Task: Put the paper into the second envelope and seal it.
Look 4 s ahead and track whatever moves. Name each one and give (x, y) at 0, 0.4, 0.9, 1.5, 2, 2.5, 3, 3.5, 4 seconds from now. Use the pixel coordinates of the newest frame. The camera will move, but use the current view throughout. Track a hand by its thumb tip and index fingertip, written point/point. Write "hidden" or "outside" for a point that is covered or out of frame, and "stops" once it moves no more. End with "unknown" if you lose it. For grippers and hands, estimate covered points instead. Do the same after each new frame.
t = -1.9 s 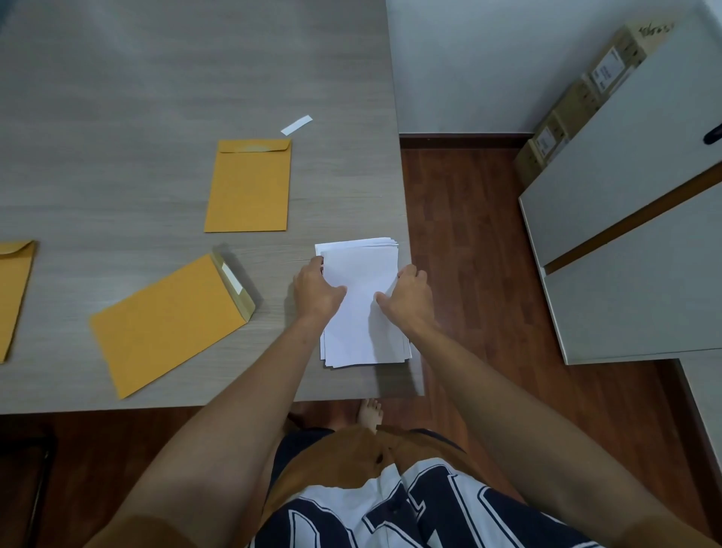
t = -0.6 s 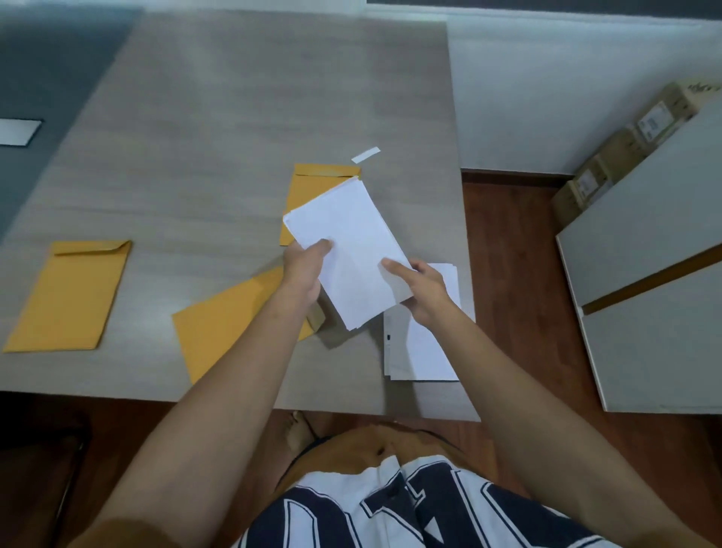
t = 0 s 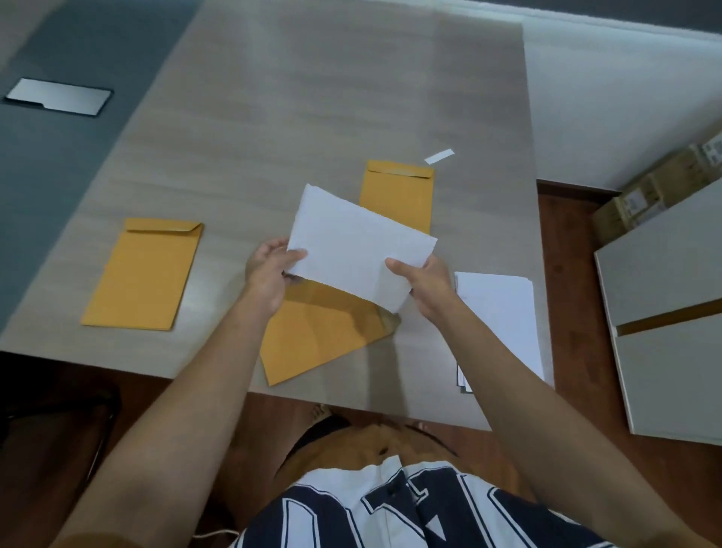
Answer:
bunch of white paper sheets: (358, 246) (334, 293) (336, 294) (388, 273) (441, 281) (429, 291) (413, 303) (405, 306) (397, 307)
left hand: (309, 254)/(298, 245) (292, 306)/(294, 282) (296, 306)/(300, 285) (332, 279)/(314, 259) (382, 307)/(345, 297) (379, 304)/(349, 303) (381, 326)/(356, 294) (362, 358)/(367, 264) (379, 356)/(382, 265)
right hand: (384, 262)/(393, 252) (360, 300)/(367, 290) (356, 307)/(370, 296) (400, 284)/(416, 277) (463, 285)/(473, 285) (449, 293)/(454, 287) (422, 305)/(428, 294) (435, 298)/(435, 289) (407, 300)/(405, 294)

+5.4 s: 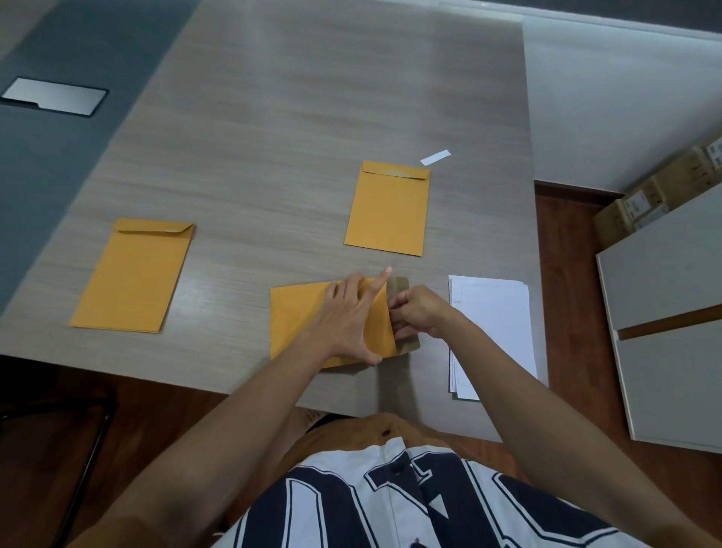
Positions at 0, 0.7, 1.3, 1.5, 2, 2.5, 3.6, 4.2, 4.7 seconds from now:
yellow envelope: (333, 323) (313, 324) (314, 322) (318, 325) (354, 327) (350, 332) (354, 343) stops
white adhesive backing strip: hidden (383, 306) (385, 309) (385, 293) (439, 182) (440, 194) stops
left hand: (382, 359)/(384, 267) (369, 321)/(366, 274) (369, 322)/(366, 271) (371, 315)/(358, 267) (361, 285)/(339, 254) (351, 286)/(329, 265) (320, 318)/(328, 293) (358, 315)/(348, 286) (332, 314)/(329, 282)
right hand: (389, 316)/(383, 314) (383, 306)/(386, 285) (387, 295)/(387, 293) (397, 279)/(396, 280) (449, 177)/(451, 182) (380, 288)/(393, 268) (366, 311)/(350, 283) (406, 314)/(389, 285) (405, 314)/(390, 287)

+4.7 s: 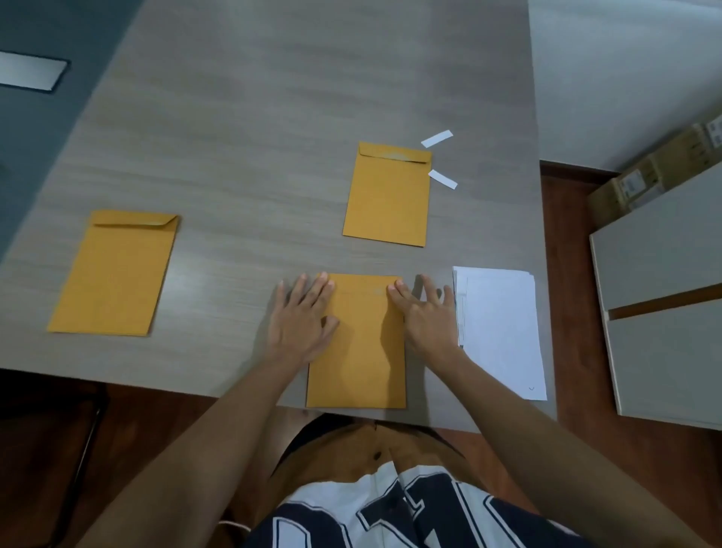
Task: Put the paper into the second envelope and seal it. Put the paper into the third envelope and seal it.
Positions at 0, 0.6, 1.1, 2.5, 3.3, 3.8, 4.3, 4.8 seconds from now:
yellow envelope: (360, 340) (359, 340) (361, 341) (378, 242) (394, 192) stops
white adhesive backing strip: (443, 180) (443, 180) (443, 180) (443, 180) (465, 165) stops
left hand: (334, 312)/(328, 277) (335, 314)/(328, 277) (332, 308)/(329, 279) (356, 186)/(351, 185) (378, 143)/(372, 141) (368, 159)/(350, 144) (349, 176)/(335, 156) (221, 223)/(211, 205)
right hand: (410, 309)/(393, 280) (383, 313)/(382, 284) (397, 310)/(397, 287) (425, 191)/(425, 190) (465, 181)/(471, 173) (438, 174)/(442, 171) (406, 181)/(414, 172) (246, 215)/(256, 204)

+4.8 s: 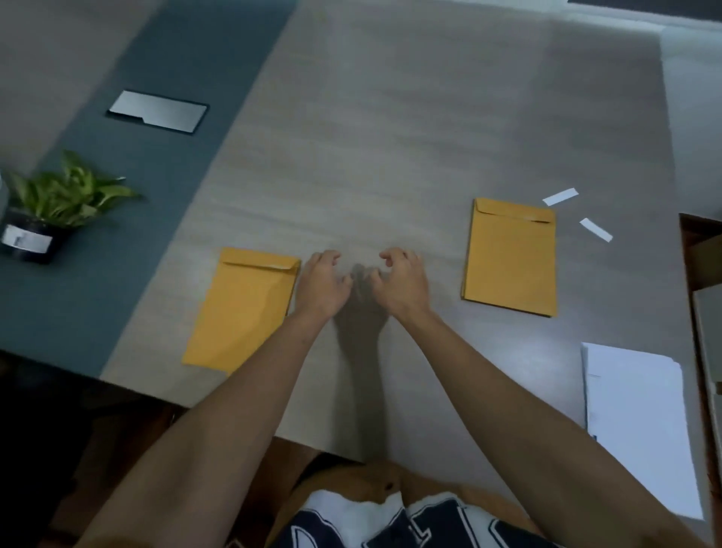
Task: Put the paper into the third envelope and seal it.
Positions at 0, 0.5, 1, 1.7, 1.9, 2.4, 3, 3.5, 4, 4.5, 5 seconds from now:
yellow envelope: (241, 310) (251, 312) (251, 312) (289, 314) (328, 329) (427, 372) (435, 381) (441, 392) stops
left hand: (347, 277)/(337, 257) (223, 297)/(207, 281) (221, 301)/(206, 281) (252, 283)/(248, 280) (306, 293)/(301, 282) (431, 327)/(431, 312) (438, 343)/(446, 319) (498, 351)/(497, 340) (580, 384)/(577, 371) (625, 415)/(603, 400) (609, 410)/(597, 396)
right hand: (374, 272)/(381, 259) (277, 300)/(281, 313) (269, 307)/(269, 314) (316, 305)/(324, 305) (362, 323)/(377, 318) (497, 377)/(504, 368) (543, 382)/(543, 380) (548, 388)/(545, 385) (652, 408)/(676, 405) (653, 424)/(697, 411) (661, 425)/(700, 415)

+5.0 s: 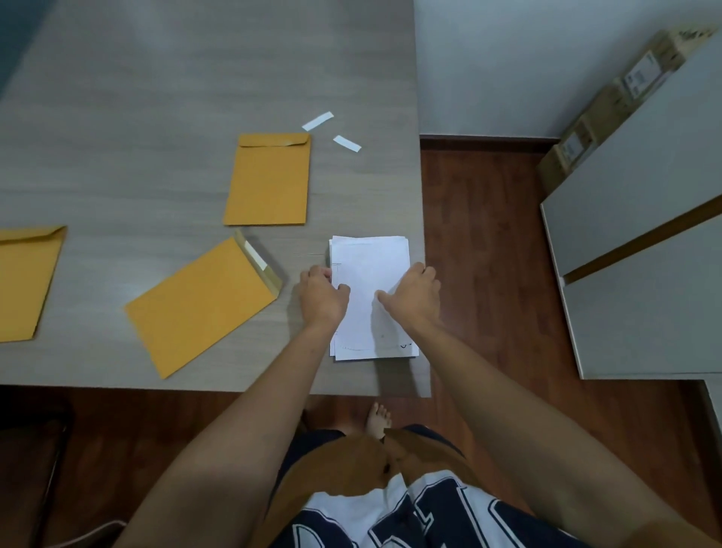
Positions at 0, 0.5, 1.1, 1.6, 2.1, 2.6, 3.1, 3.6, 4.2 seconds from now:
bunch of white paper sheets: (373, 297) (373, 296) (376, 294) (346, 268) (240, 219) (177, 204) (192, 241) (194, 264) (194, 263)
left hand: (341, 287)/(333, 279) (350, 285)/(335, 275) (352, 277)/(351, 268) (315, 257)/(318, 244) (220, 217)/(212, 202) (152, 221)/(155, 217) (140, 251)/(143, 231) (152, 280)/(148, 252) (151, 271)/(147, 250)
right hand: (380, 288)/(415, 274) (379, 291)/(413, 275) (381, 290)/(412, 276) (356, 256)/(386, 237) (261, 218)/(282, 201) (181, 223)/(202, 210) (197, 247)/(210, 230) (194, 275)/(207, 253) (193, 267)/(211, 249)

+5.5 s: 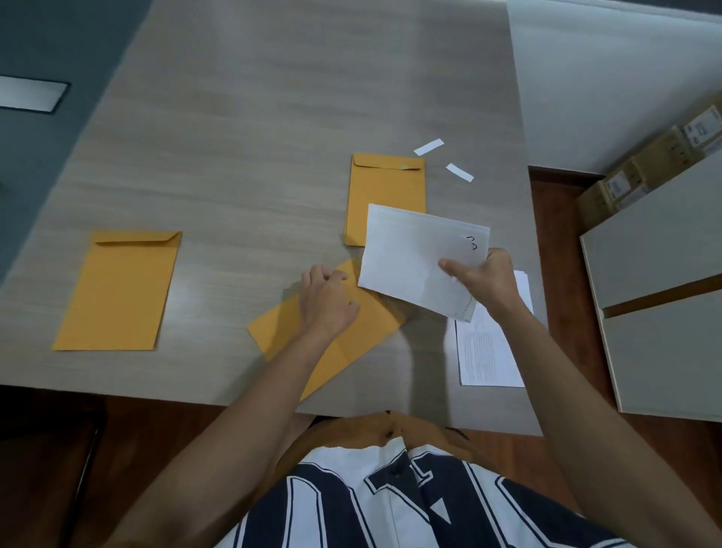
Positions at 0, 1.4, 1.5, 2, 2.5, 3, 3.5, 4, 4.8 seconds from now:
yellow envelope: (328, 328) (326, 312) (324, 311) (326, 310) (338, 310) (343, 307) (359, 306) (357, 310) (342, 317)
bunch of white paper sheets: (422, 260) (431, 278) (428, 282) (424, 294) (409, 296) (412, 296) (421, 301) hidden hidden
left hand: (354, 300)/(344, 272) (378, 337)/(380, 268) (379, 343)/(379, 258) (385, 350)/(388, 257) (392, 352)/(392, 257) (389, 348)/(395, 256) (404, 345)/(411, 252) (400, 346)/(408, 258) (399, 320)/(389, 264)
right hand: (444, 263)/(452, 261) (436, 275)/(435, 264) (432, 274)/(435, 266) (445, 283)/(442, 276) (421, 283)/(419, 277) (432, 289)/(428, 288) (417, 294)/(418, 297) (408, 298)/(400, 299) (412, 295)/(402, 279)

